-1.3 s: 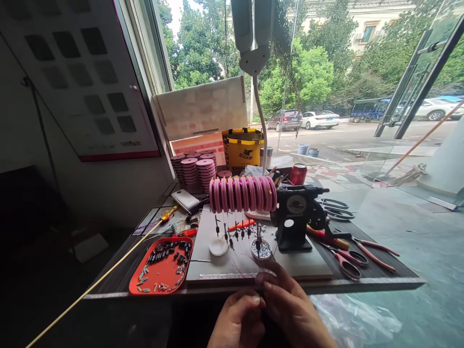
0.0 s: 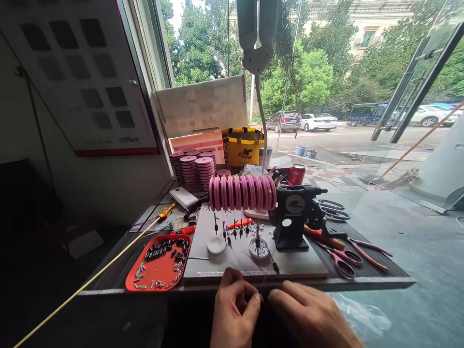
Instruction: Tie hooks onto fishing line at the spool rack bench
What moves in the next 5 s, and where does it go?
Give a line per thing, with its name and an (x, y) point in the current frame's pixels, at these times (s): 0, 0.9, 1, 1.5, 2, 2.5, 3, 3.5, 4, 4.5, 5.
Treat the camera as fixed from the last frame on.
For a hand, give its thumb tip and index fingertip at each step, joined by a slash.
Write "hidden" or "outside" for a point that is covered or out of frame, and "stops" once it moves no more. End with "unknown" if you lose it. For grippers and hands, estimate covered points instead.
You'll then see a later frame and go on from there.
thin fishing line with small black fittings: (263, 283) (248, 269) (258, 276) (273, 284) (261, 281) (241, 270) (272, 283) (268, 285) (231, 262) (240, 272) (270, 277)
left hand: (260, 293)/(262, 304) (259, 287)/(268, 294) (264, 289)/(264, 298) (271, 295)/(265, 294) (254, 288)/(261, 296) (251, 288)/(262, 290) (272, 298)/(265, 295) (257, 290)/(263, 304) (242, 280)/(251, 283) (260, 286)/(261, 298) (263, 297)/(256, 296)
right hand: (275, 300)/(272, 312) (246, 258)/(243, 265) (260, 263)/(250, 258) (277, 314)/(264, 317) (262, 296)/(268, 318) (242, 266)/(243, 271) (280, 311)/(272, 318) (270, 321)/outside (226, 256)/(232, 261) (256, 287)/(250, 297) (271, 315)/(267, 322)

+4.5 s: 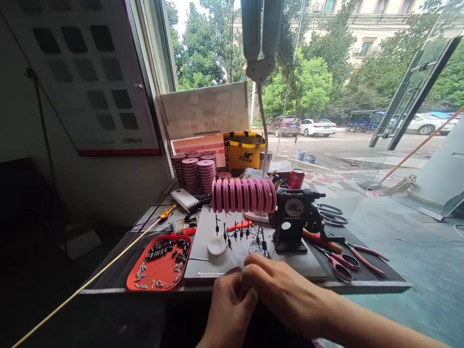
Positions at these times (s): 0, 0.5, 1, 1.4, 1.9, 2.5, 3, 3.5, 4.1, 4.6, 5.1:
thin fishing line with small black fittings: (241, 272) (271, 278) (259, 270) (253, 265) (272, 272) (252, 266) (270, 275) (251, 263) (269, 274) (249, 270) (251, 273)
left hand: (261, 286)/(262, 298) (264, 297)/(257, 295) (266, 280)/(264, 292) (260, 284)/(274, 292) (262, 290)/(258, 291) (260, 288)/(274, 292) (261, 295)/(253, 294) (253, 288)/(268, 285) (259, 293)/(254, 293) (263, 275)/(264, 289) (262, 285)/(259, 284)
right hand: (257, 287)/(251, 296) (272, 314)/(267, 322) (258, 279)/(266, 291) (254, 258)/(259, 262) (271, 310)/(266, 321) (252, 259)/(256, 265) (267, 311)/(268, 324) (250, 259)/(256, 267) (268, 312)/(267, 324) (248, 275)/(256, 284) (251, 277)/(257, 286)

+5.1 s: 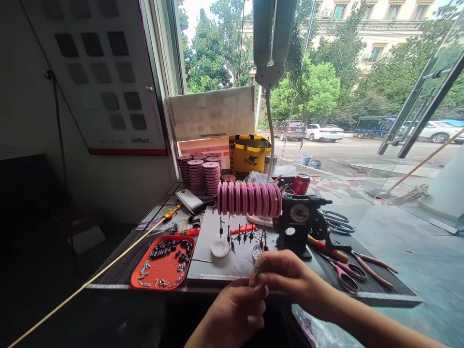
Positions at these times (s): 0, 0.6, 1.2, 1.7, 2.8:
thin fishing line with small black fittings: (255, 276) (257, 274) (253, 267) stops
left hand: (266, 290)/(262, 288) (269, 284)/(267, 290) (256, 289)/(265, 285) (259, 289)/(268, 299) (253, 292)/(267, 289)
right hand: (256, 280)/(261, 290) (263, 278)/(264, 284) (252, 264)/(263, 274) (253, 272)/(261, 277) (253, 264)/(261, 274)

